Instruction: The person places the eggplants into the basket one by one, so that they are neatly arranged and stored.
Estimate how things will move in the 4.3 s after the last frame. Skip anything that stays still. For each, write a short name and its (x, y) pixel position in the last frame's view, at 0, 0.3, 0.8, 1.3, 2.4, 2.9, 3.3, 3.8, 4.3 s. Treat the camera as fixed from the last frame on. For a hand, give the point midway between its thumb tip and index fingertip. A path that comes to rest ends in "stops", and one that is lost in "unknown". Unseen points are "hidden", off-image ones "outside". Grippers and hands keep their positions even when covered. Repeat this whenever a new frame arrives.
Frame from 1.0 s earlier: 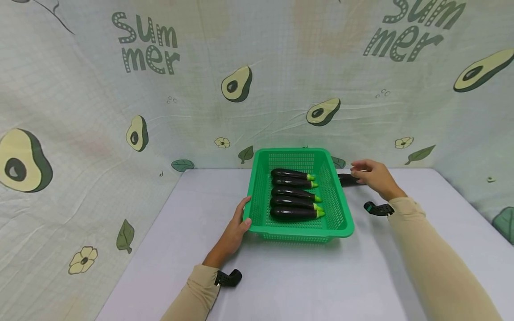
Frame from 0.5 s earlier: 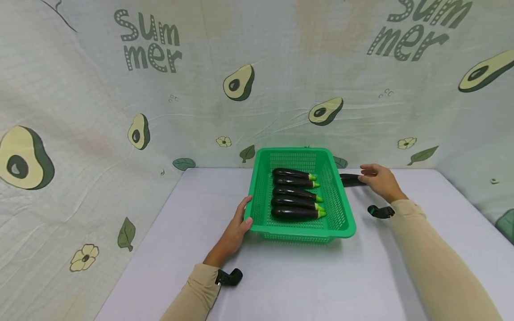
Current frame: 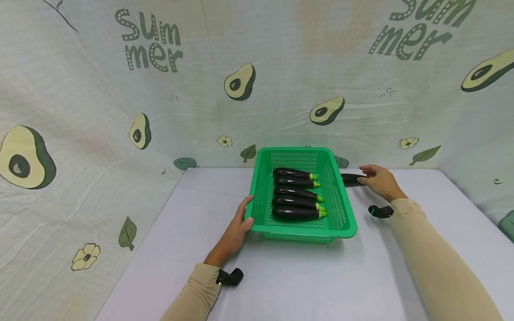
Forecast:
dark purple eggplant: (354, 180) (355, 180) (355, 180) (355, 181) (361, 177) (365, 177) (366, 174) (361, 171) (356, 169)

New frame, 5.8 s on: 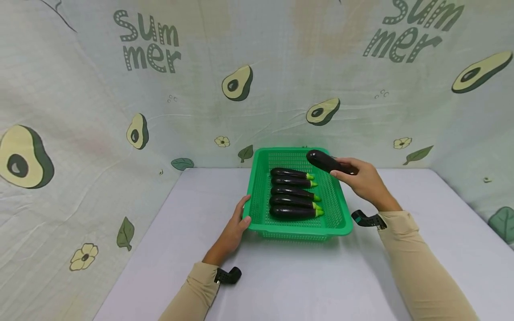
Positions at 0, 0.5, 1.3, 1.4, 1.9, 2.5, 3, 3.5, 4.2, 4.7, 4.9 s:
dark purple eggplant: (331, 164) (318, 168) (300, 180) (298, 181) (295, 189) (293, 192) (291, 200) (292, 205) (294, 211) (295, 214) (295, 216)
right hand: (337, 167) (327, 171) (308, 182) (306, 183) (300, 193) (298, 196) (297, 203) (297, 208) (300, 213) (301, 217) (301, 217)

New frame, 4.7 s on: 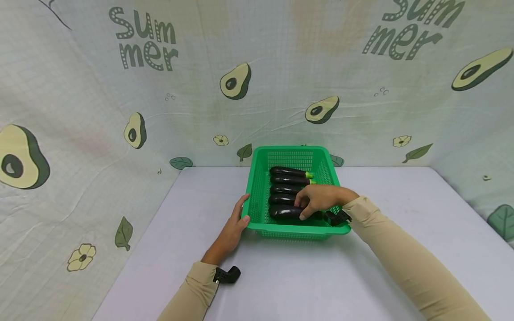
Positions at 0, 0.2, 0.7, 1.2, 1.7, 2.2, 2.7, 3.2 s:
right hand: (301, 216) (301, 216) (300, 218) (302, 218) (302, 212) (317, 186) (343, 175) (358, 183)

